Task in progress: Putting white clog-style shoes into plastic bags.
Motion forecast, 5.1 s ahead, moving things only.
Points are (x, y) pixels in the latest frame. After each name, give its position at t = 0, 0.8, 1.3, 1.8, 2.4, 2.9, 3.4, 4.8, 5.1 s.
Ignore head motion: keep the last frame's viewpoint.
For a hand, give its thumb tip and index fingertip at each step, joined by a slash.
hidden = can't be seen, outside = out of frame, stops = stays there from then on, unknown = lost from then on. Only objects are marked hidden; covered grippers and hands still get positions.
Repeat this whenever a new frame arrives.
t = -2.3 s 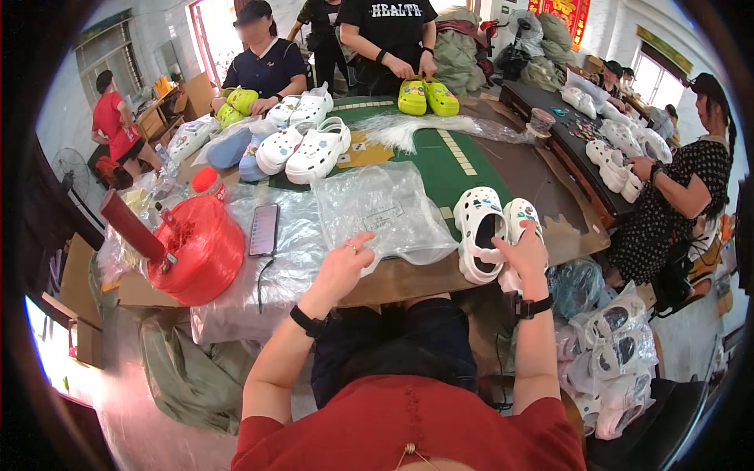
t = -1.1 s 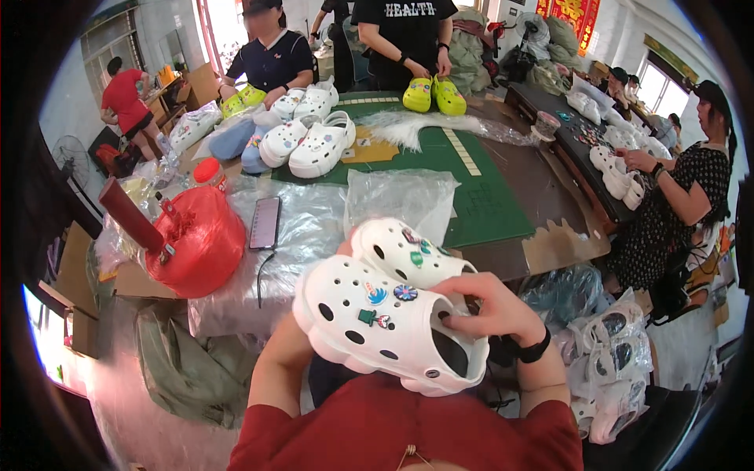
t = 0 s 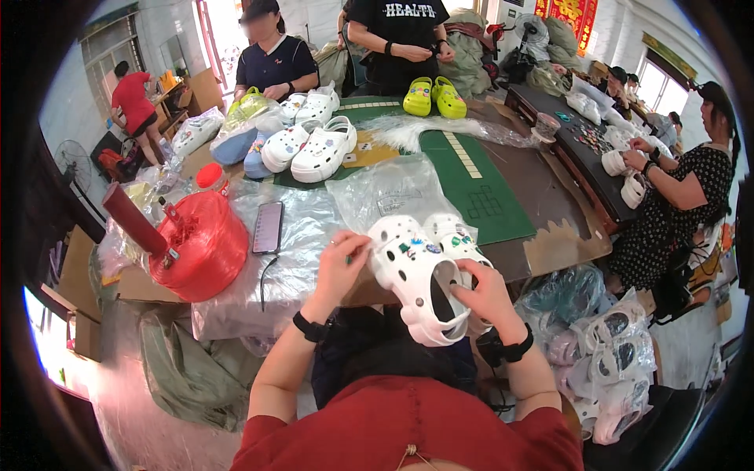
white clog with blue and green charms (left foot): (415, 277) (384, 263) (376, 257) (370, 249) (361, 222) (364, 226) (364, 218) (365, 231) (363, 229)
white clog with green charms (right foot): (459, 259) (436, 264) (430, 262) (424, 256) (411, 245) (415, 229) (415, 222) (427, 223) (422, 219)
clear plastic bag: (386, 198) (384, 199) (384, 200) (389, 203) (387, 219) (388, 233) (392, 233) stops
left hand: (365, 250)/(367, 241) (358, 275)/(351, 255) (387, 322)/(358, 257) (380, 304)/(355, 243) (358, 268)/(339, 243) (366, 282)/(348, 250) (357, 270)/(338, 247) (364, 288)/(340, 259) (363, 288)/(337, 261)
right hand: (454, 291)/(453, 267) (448, 295)/(449, 246) (450, 299)/(460, 228) (439, 284)/(445, 235) (441, 264)/(445, 261) (423, 279)/(445, 258) (447, 271)/(459, 264) (397, 276)/(416, 240) (372, 281)/(388, 240)

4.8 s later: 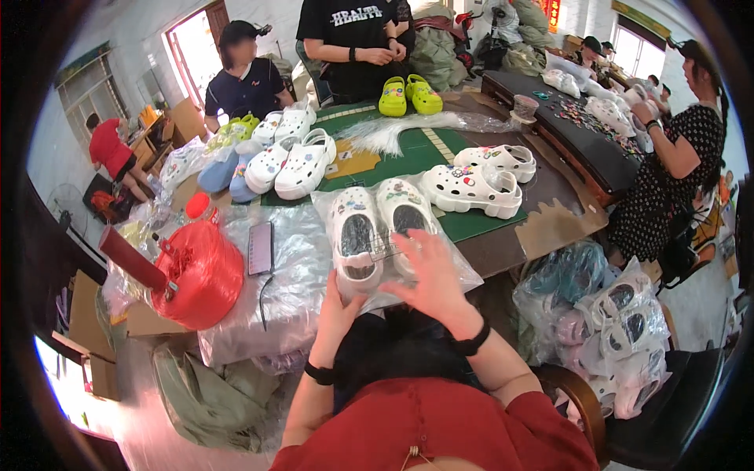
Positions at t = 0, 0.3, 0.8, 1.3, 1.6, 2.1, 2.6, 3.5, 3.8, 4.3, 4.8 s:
white clog with blue and green charms (left foot): (356, 239) (353, 238) (360, 231) (576, 195) (580, 232) stops
white clog with green charms (right foot): (409, 224) (408, 220) (426, 217) (609, 236) (610, 264) (599, 270) stops
clear plastic bag: (386, 241) (384, 237) (394, 230) (590, 212) (593, 246) stops
white clog with pill and paw charms (left foot): (471, 191) (471, 191) (471, 191) (471, 191) (471, 191) (471, 191) (443, 203) (393, 245) (375, 249) (360, 248) (362, 248)
white clog with colourful charms (right foot): (495, 162) (495, 162) (495, 162) (495, 162) (495, 162) (495, 162) (495, 162) (474, 222) (420, 233) (395, 237) (418, 248)
clear plastic bag: hidden hidden hidden hidden hidden hidden (459, 192) (409, 242) (386, 248) (367, 249) (368, 248)
left hand: (362, 295)/(335, 270) (360, 296)/(332, 272) (353, 313)/(329, 271) (355, 308)/(352, 286) (357, 307)/(354, 287) (359, 305)/(356, 289) (371, 309)/(366, 291) (411, 294)/(391, 266) (376, 292)/(367, 267) (380, 303)/(360, 265) (381, 303)/(360, 264)
right hand: (389, 280)/(402, 242) (367, 287)/(377, 245) (388, 295)/(394, 276) (565, 231)/(584, 225) (575, 252)/(591, 248) (514, 219)/(515, 193) (448, 220)/(458, 209) (467, 262)/(488, 233) (425, 283)/(441, 252) (399, 284)/(421, 233) (376, 227)/(385, 233)

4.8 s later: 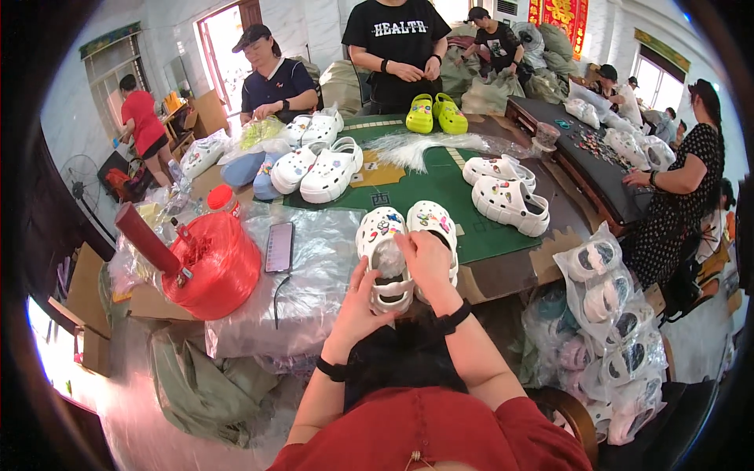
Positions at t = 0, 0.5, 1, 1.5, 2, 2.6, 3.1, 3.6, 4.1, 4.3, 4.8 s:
clear plastic bag: (389, 258) (387, 263) (397, 266) (462, 215) (403, 256) (432, 273) (419, 266) (402, 253) (407, 216) (385, 196) (392, 229)
left hand: (395, 313)/(379, 273) (398, 311)/(369, 262) (401, 316)/(373, 265) (388, 317)/(361, 259) (371, 276)/(372, 265) (315, 280)/(309, 271) (353, 244)/(332, 216) (318, 260)/(317, 254) (284, 282)/(295, 266) (310, 279)/(315, 260) (351, 304)/(358, 292)
right hand: (399, 238)/(407, 244) (394, 266)/(406, 270) (401, 300)/(402, 299) (489, 254)/(486, 257) (454, 282)/(475, 240) (550, 235)/(559, 218) (523, 209)/(524, 199) (508, 271)/(500, 255) (485, 217)/(484, 211) (493, 207)/(496, 192) (463, 261)/(470, 235)

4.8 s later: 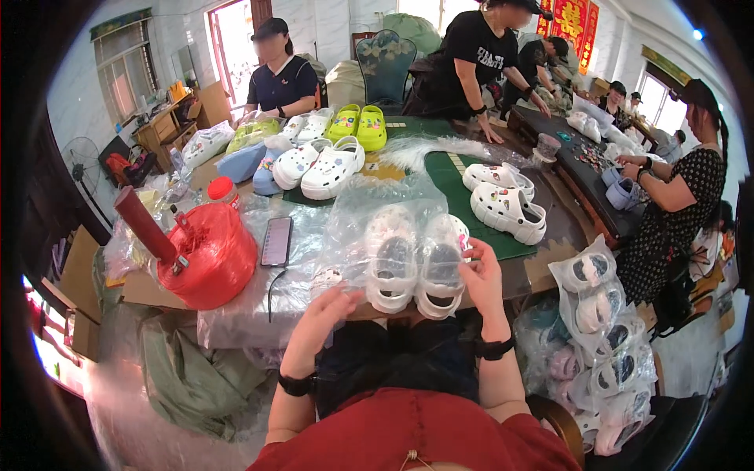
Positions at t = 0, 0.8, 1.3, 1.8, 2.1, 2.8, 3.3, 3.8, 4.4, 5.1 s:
white clog with pill and paw charms (left foot): (391, 258) (390, 260) (410, 268) (440, 276) (533, 249) (493, 286) (410, 325) (424, 308) (417, 290) (392, 274)
white clog with colourful charms (right foot): (443, 265) (446, 260) (461, 257) (481, 262) (476, 266) (463, 275) (451, 284) (469, 278) (473, 275) (457, 262)
clear plastic bag: (389, 230) (397, 209) (403, 210) (392, 206) (412, 222) (402, 212) (422, 212) (410, 208) (404, 211) (376, 216)
left hand: (344, 302)/(351, 290) (365, 238)/(352, 220) (370, 249)/(366, 224) (361, 264)/(359, 243) (394, 277)/(388, 253) (384, 272)/(399, 256) (393, 271)/(396, 238) (368, 266)/(365, 247) (375, 275)/(383, 262) (392, 297)/(401, 289)
right hand: (457, 266)/(466, 240) (399, 307)/(418, 267) (425, 311)/(442, 285) (469, 323)/(486, 305) (537, 331)/(556, 301) (538, 374)/(539, 323) (483, 376)/(490, 342) (474, 362)/(489, 333) (439, 348)/(464, 324) (416, 340)/(435, 315)

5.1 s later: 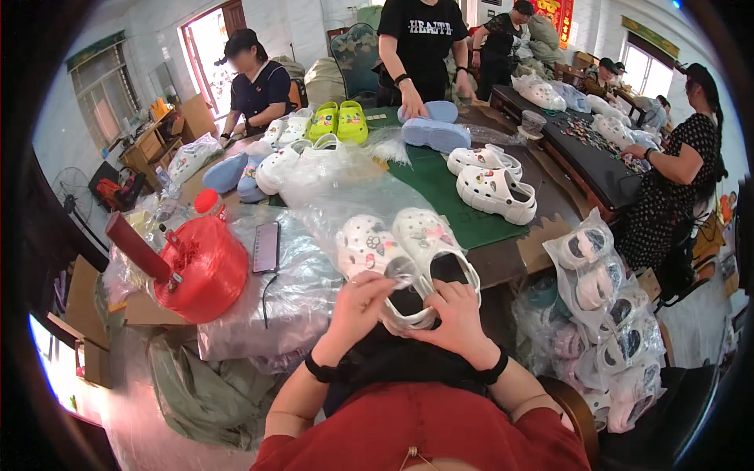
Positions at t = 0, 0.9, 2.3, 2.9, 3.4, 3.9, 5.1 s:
white clog with pill and paw charms (left foot): (381, 268) (374, 269) (359, 230) (360, 235) (358, 231) (363, 219) (368, 233)
white clog with colourful charms (right foot): (435, 253) (426, 264) (411, 262) (412, 224) (410, 224) (412, 214) (423, 231)
clear plastic bag: (359, 212) (383, 215) (387, 220) (389, 229) (388, 236) (391, 233) (402, 258)
left hand: (384, 291)/(392, 282) (392, 333)/(351, 274) (358, 285)/(343, 272) (357, 297)/(341, 287) (370, 283)/(340, 240) (365, 265)/(350, 245) (335, 330)/(334, 316)
right hand: (412, 333)/(429, 306) (450, 297)/(462, 231) (426, 272)/(444, 256) (433, 270)/(447, 260) (432, 283)/(454, 239) (425, 261)/(442, 241) (484, 307)/(495, 302)

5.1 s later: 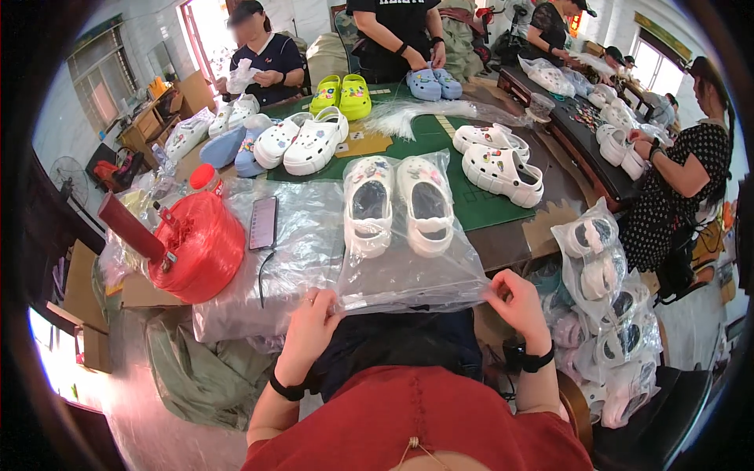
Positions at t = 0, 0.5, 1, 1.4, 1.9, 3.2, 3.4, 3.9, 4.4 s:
white clog with pill and paw charms (left foot): (369, 206) (369, 206) (369, 206) (365, 215) (372, 218) (394, 241) (457, 237) (626, 277) (621, 276)
white clog with colourful charms (right foot): (425, 206) (425, 206) (425, 206) (424, 213) (429, 216) (450, 237) (515, 228) (644, 308) (640, 305)
clear plastic bag: (404, 235) (405, 239) (406, 242) (403, 244) (401, 242) (436, 255) (496, 246) (632, 296) (627, 294)
left hand: (333, 310)/(331, 296) (327, 307)/(323, 302) (347, 326)/(340, 315) (324, 321)/(324, 311) (371, 272)/(343, 229) (344, 274)/(342, 246) (344, 276)/(342, 248) (347, 276)/(349, 254) (346, 276)/(348, 254)
right hand: (488, 291)/(498, 285) (495, 298)/(499, 288) (493, 299)/(496, 290) (501, 302)/(503, 293) (432, 265)/(452, 221) (425, 273)/(442, 263) (496, 272)/(519, 267) (636, 274)/(646, 283) (630, 283)/(649, 281)

